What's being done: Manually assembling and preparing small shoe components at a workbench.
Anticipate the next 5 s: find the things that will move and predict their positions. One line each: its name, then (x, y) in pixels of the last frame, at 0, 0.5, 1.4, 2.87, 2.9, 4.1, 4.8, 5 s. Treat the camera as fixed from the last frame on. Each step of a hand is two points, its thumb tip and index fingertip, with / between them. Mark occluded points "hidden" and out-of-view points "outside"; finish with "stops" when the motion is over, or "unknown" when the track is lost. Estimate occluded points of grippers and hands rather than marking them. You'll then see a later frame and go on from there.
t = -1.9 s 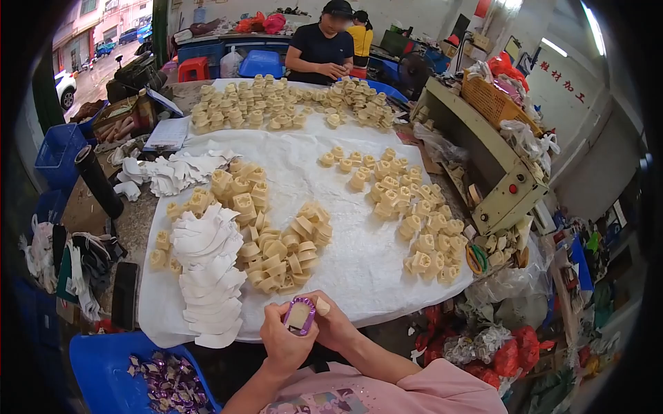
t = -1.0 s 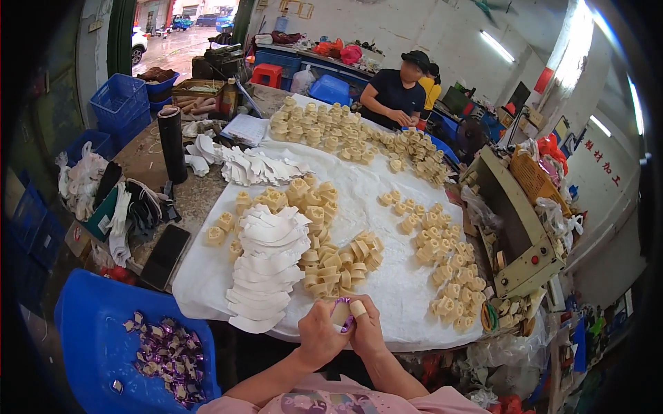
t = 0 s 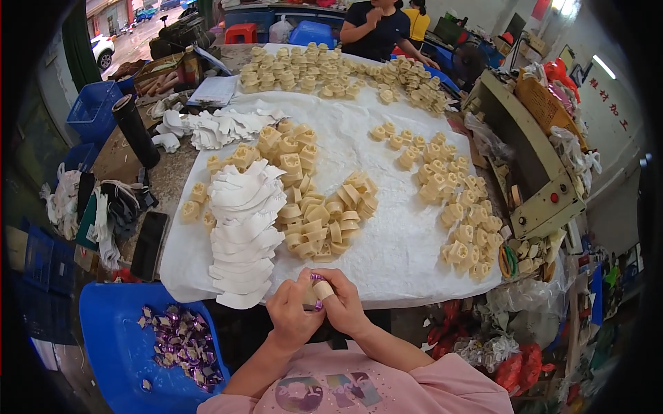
purple foil-wrapped shoe heel: (313, 293) (181, 331) (175, 345) stops
curved white-backed purple foil strip: hidden hidden hidden (246, 248) (246, 249) (345, 267) (326, 285) (302, 273)
left hand: (322, 294)/(309, 270) (191, 330)/(172, 317) (251, 273)/(245, 249) (244, 252)/(247, 247) (246, 252)/(248, 247) (218, 251)/(216, 239) (318, 285)/(324, 278) (303, 272)/(314, 269)
right hand: (317, 288)/(310, 273) (294, 286)/(283, 265) (244, 227)/(240, 223) (277, 246)/(264, 238) (279, 247)/(266, 239) (356, 270)/(357, 262) (343, 282)/(340, 272) (344, 250)/(351, 243)

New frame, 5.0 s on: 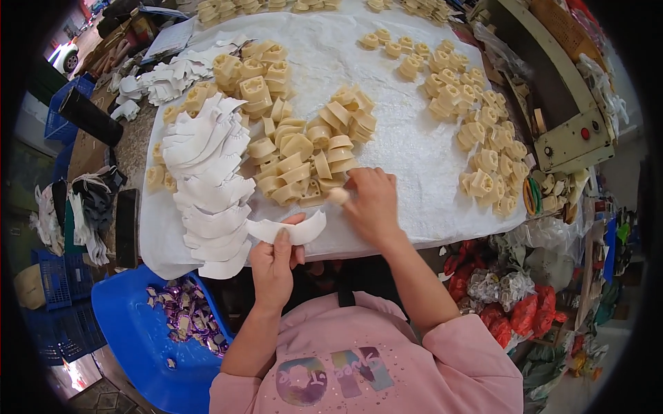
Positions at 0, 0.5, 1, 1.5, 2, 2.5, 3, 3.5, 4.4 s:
curved white-backed purple foil strip: (287, 231) (295, 229) (287, 225) (279, 235) (279, 241) (289, 236) (305, 241) (313, 252) (304, 253)
beige plastic shoe heel: hidden (372, 186) (376, 202) (315, 250) (314, 250) (312, 239) (316, 238) (322, 246) (312, 255)
small stack of beige plastic heels: (341, 155) (357, 161) stops
left hand: (286, 230)/(302, 222) (290, 235)/(298, 213) (279, 232)/(303, 226) (285, 243)/(301, 218) (283, 250)/(304, 224) (271, 245)/(281, 226) (298, 247)/(299, 232) (306, 256)/(306, 239) (307, 265)/(307, 260)
right hand: (339, 191)/(347, 180) (376, 207)/(377, 191) (386, 209)/(382, 187) (329, 247)/(325, 236) (325, 245)/(320, 240) (328, 248)/(322, 240) (333, 252)/(326, 250) (333, 252)/(325, 243) (325, 259)/(315, 244)

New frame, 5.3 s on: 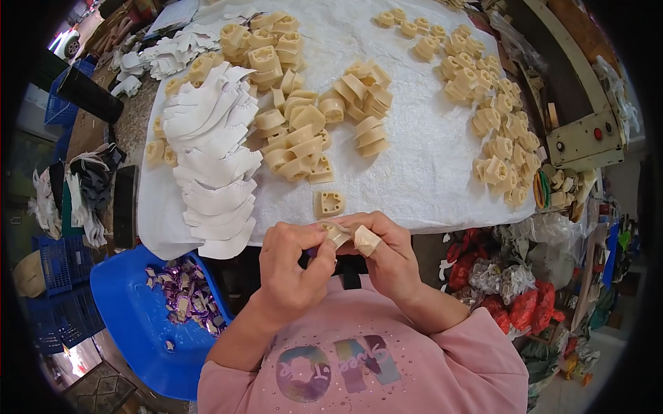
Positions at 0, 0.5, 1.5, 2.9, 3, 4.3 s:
curved white-backed purple foil strip: (327, 234) (337, 232) (330, 222) (320, 244) (329, 258) (351, 220)
beige plastic shoe heel: (334, 235) (329, 242) (334, 221) (335, 252) (334, 256) (354, 223)
left hand: (329, 251)/(330, 246) (323, 247)/(313, 254) (337, 231)/(329, 221) (311, 248)/(320, 191) (322, 251)/(325, 199) (376, 263)/(328, 190)
right hand: (363, 228)/(341, 222) (348, 233)/(334, 208) (345, 229)/(344, 219) (328, 227)/(317, 226) (328, 238)/(316, 232) (339, 228)/(340, 210)

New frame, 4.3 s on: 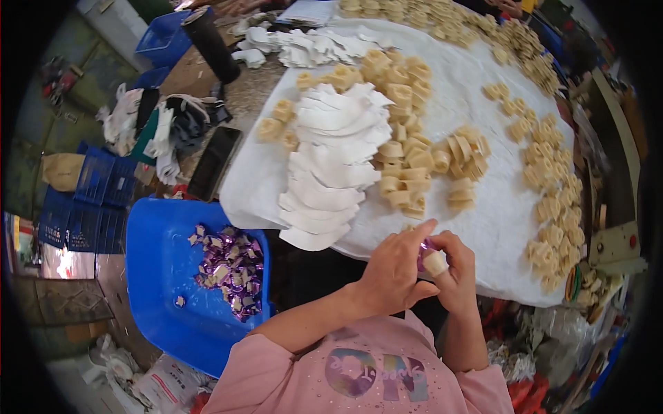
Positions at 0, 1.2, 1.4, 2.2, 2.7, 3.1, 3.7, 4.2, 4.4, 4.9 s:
curved white-backed purple foil strip: (425, 255) (398, 259) (399, 254) (328, 235) (230, 254) (220, 272) (220, 272) (220, 272) (220, 272) hidden
beige plastic shoe heel: (428, 258) (398, 264) (396, 259) (324, 238) (230, 254) (218, 273) (218, 273) (218, 273) (218, 273) hidden
left hand: (443, 292)/(428, 223) (422, 266)/(410, 247) (420, 262)/(402, 244) (338, 240)/(316, 223) (236, 252)/(225, 239) (286, 204)/(280, 184) (297, 190)/(296, 171) (305, 185)/(304, 175) (309, 186)/(310, 175) (307, 199)/(302, 190)
right hand: (421, 256)/(424, 243) (421, 247)/(409, 242) (429, 244)/(412, 237) (418, 225)/(413, 207) (345, 210)/(338, 196) (316, 208)/(317, 203) (323, 199)/(317, 188) (328, 196)/(319, 180) (333, 201)/(321, 189) (337, 209)/(320, 192)

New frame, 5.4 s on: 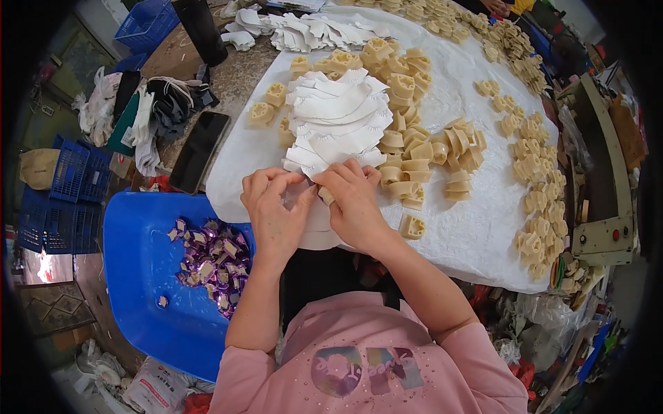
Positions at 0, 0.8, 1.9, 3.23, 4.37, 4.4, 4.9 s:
beige plastic shoe heel: (412, 226) (412, 226) (412, 226) (412, 226) (440, 228) stops
curved white-backed purple foil strip: (308, 186) (427, 188) (442, 229) (421, 245) (373, 214) (377, 215) (366, 210)
left hand: (308, 189)/(299, 182) (272, 182)/(262, 168) (342, 211)/(358, 206) (402, 245)/(407, 209) (372, 215)/(391, 205) (372, 215)/(391, 207) (363, 207)/(378, 199)
right hand: (334, 199)/(317, 185) (460, 194)/(453, 182) (471, 232)/(469, 221) (424, 249)/(431, 237) (440, 245)/(449, 226) (439, 244)/(449, 227) (438, 238)/(444, 220)

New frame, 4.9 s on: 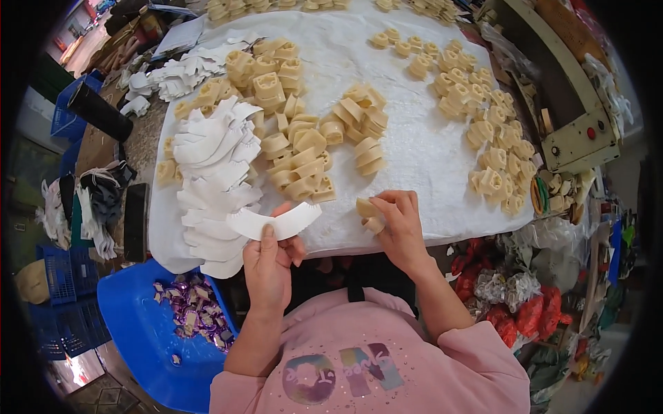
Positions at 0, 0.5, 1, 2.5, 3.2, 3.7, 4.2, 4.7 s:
beige plastic shoe heel: (368, 209) (331, 242) (337, 250) (329, 234) (335, 259) (296, 228) (334, 244) (336, 245)
curved white-backed purple foil strip: (275, 224) (294, 227) (300, 233) (319, 239) (327, 259) (310, 211) (342, 235) (344, 241)
left hand: (266, 224)/(286, 207) (302, 231)/(323, 212) (305, 240)/(330, 219) (314, 251)/(315, 233) (339, 254)/(332, 254) (294, 241)/(291, 239) (321, 255)/(323, 252) (326, 258)/(328, 252)
right hand: (374, 218)/(371, 198) (338, 243)/(341, 223) (344, 244)/(347, 235) (342, 242)/(335, 234) (339, 261)/(337, 252) (340, 249)/(341, 229) (367, 233)/(349, 229) (356, 232)/(342, 236)

